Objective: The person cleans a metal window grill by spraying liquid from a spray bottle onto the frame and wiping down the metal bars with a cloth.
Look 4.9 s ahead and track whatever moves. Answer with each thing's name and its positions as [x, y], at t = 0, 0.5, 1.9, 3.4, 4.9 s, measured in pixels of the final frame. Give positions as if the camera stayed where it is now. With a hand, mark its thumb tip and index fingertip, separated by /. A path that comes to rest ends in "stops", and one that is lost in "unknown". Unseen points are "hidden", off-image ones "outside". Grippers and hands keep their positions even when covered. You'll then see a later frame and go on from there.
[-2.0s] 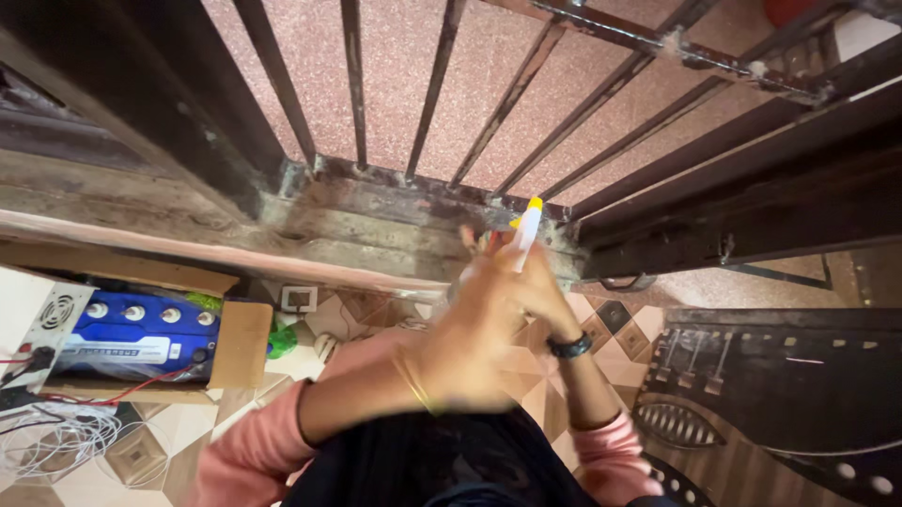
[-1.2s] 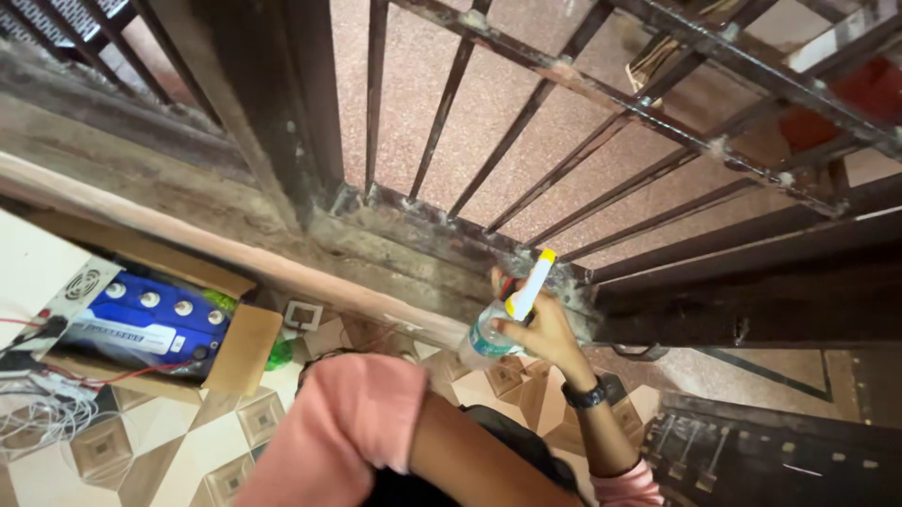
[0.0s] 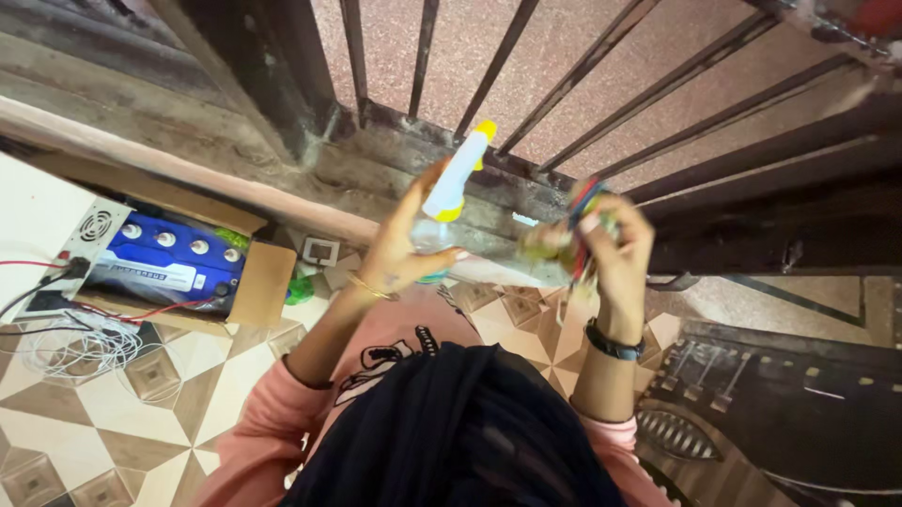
clear spray bottle with white and yellow nozzle: [444, 211] [414, 259] [434, 310] [444, 311] [502, 193]
multicolored cloth rag: [575, 237] [611, 182] [592, 188] [704, 159] [776, 125]
left hand: [461, 254]/[441, 166] [439, 276]/[432, 242] [450, 318]/[469, 260] [459, 321]/[477, 267] [524, 208]/[556, 145]
right hand: [572, 230]/[576, 226] [607, 188]/[621, 180] [588, 197]/[591, 190] [696, 177]/[703, 169] [757, 122]/[793, 111]

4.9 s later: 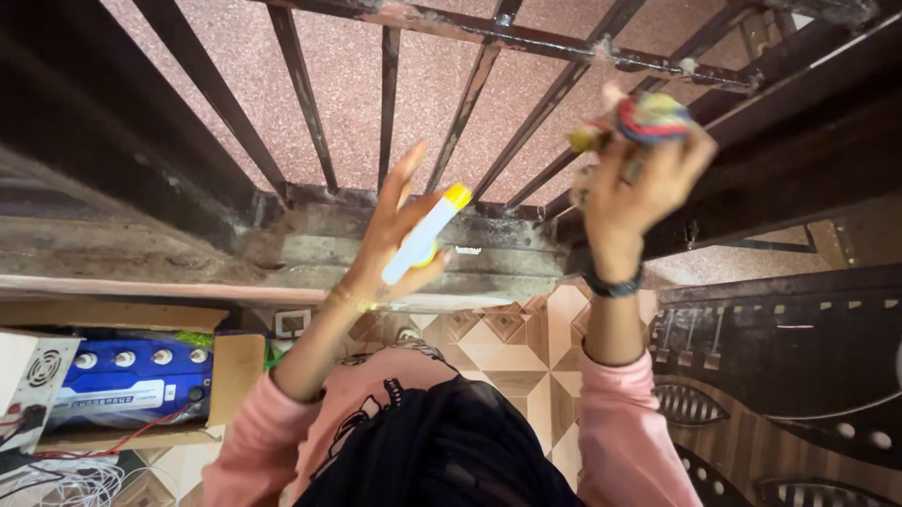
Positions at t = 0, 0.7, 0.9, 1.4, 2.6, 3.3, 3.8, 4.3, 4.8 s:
clear spray bottle with white and yellow nozzle: [421, 248] [457, 173] [458, 172] [459, 175] [459, 178] [460, 179] [467, 173] [457, 169] [465, 171]
multicolored cloth rag: [641, 124] [644, 121] [610, 114] [571, 177] [657, 161] [573, 184] [588, 166] [522, 222] [505, 243]
left hand: [448, 254]/[455, 194] [478, 184]/[508, 134] [477, 185]/[512, 133] [479, 185]/[501, 137] [477, 183]/[502, 136] [476, 183]/[493, 136] [485, 176]/[491, 133] [476, 172]/[494, 126] [482, 178]/[508, 128]
right hand: [626, 125]/[649, 110] [631, 148]/[650, 133] [602, 129]/[610, 117] [575, 182]/[576, 174] [645, 177]/[654, 153] [556, 209]/[558, 213] [591, 184]/[588, 188] [536, 219]/[541, 218] [498, 258]/[511, 249]

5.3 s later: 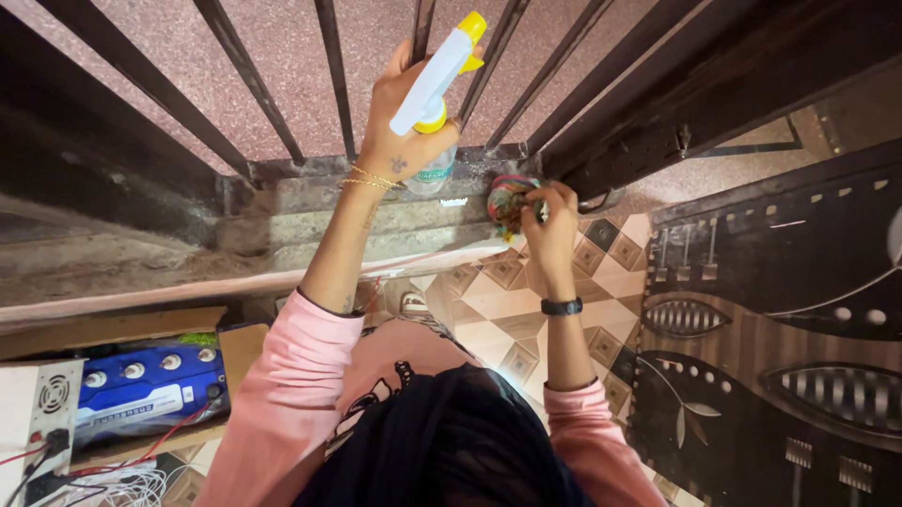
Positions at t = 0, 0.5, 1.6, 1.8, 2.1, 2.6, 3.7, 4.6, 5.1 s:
multicolored cloth rag: [512, 200] [502, 186] [663, 8] [614, 57] [608, 77] [620, 49] outside [543, 135] [632, 79]
left hand: [452, 124]/[471, 61] [447, 122]/[458, 67] [446, 126]/[456, 69] [445, 127]/[459, 68] [443, 128]/[461, 66] [444, 128]/[461, 69] [444, 126]/[458, 66] [443, 130]/[457, 73] [441, 131]/[451, 74]
right hand: [524, 211]/[530, 197] [503, 207]/[510, 192] [621, 30]/[630, 34] [586, 80]/[594, 84] [581, 102]/[591, 98] [588, 82]/[593, 75] [642, 39]/outside [532, 156]/[527, 142] [606, 109]/[606, 76]

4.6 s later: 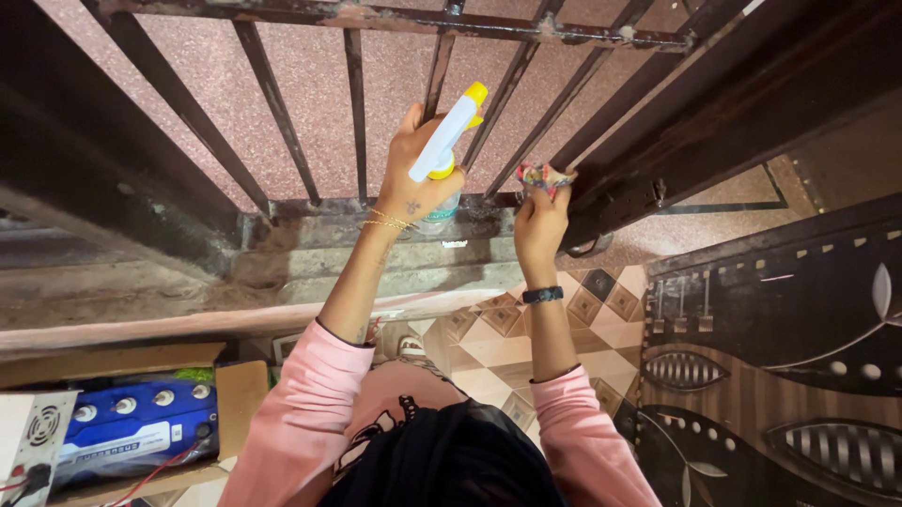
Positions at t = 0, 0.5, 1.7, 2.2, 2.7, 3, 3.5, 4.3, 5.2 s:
multicolored cloth rag: [544, 179] [622, 134] [610, 140] [565, 155] [552, 177] [651, 90] [537, 182] [570, 83] [601, 61]
right hand: [534, 197]/[529, 184] [600, 158]/[600, 130] [584, 167]/[584, 143] [555, 171]/[550, 156] [545, 192]/[535, 175] [620, 114]/[624, 88] [528, 200]/[524, 182] [545, 120]/[541, 90] [573, 94]/[566, 66]

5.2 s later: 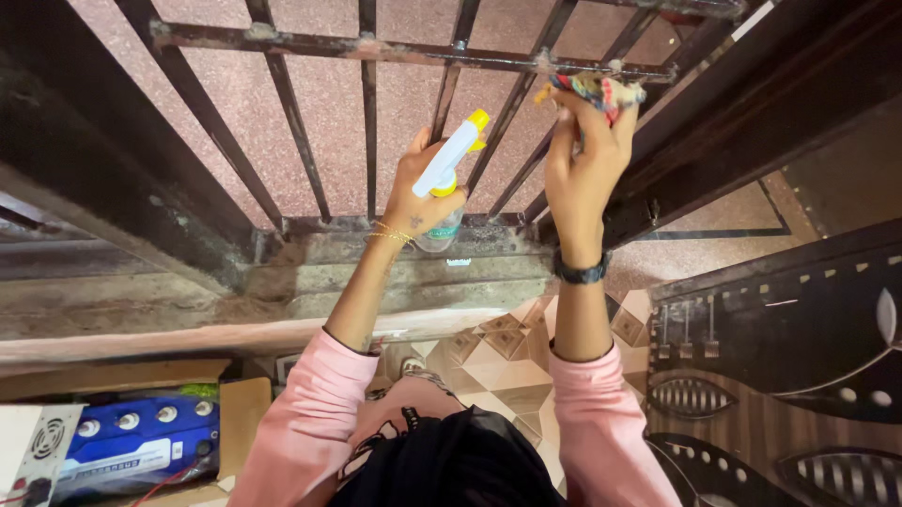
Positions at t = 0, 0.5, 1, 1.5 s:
multicolored cloth rag: [598, 93] [514, 186] [562, 144] [546, 143]
right hand: [572, 121]/[566, 96] [503, 205]/[496, 183] [543, 167]/[539, 150] [532, 170]/[524, 149]

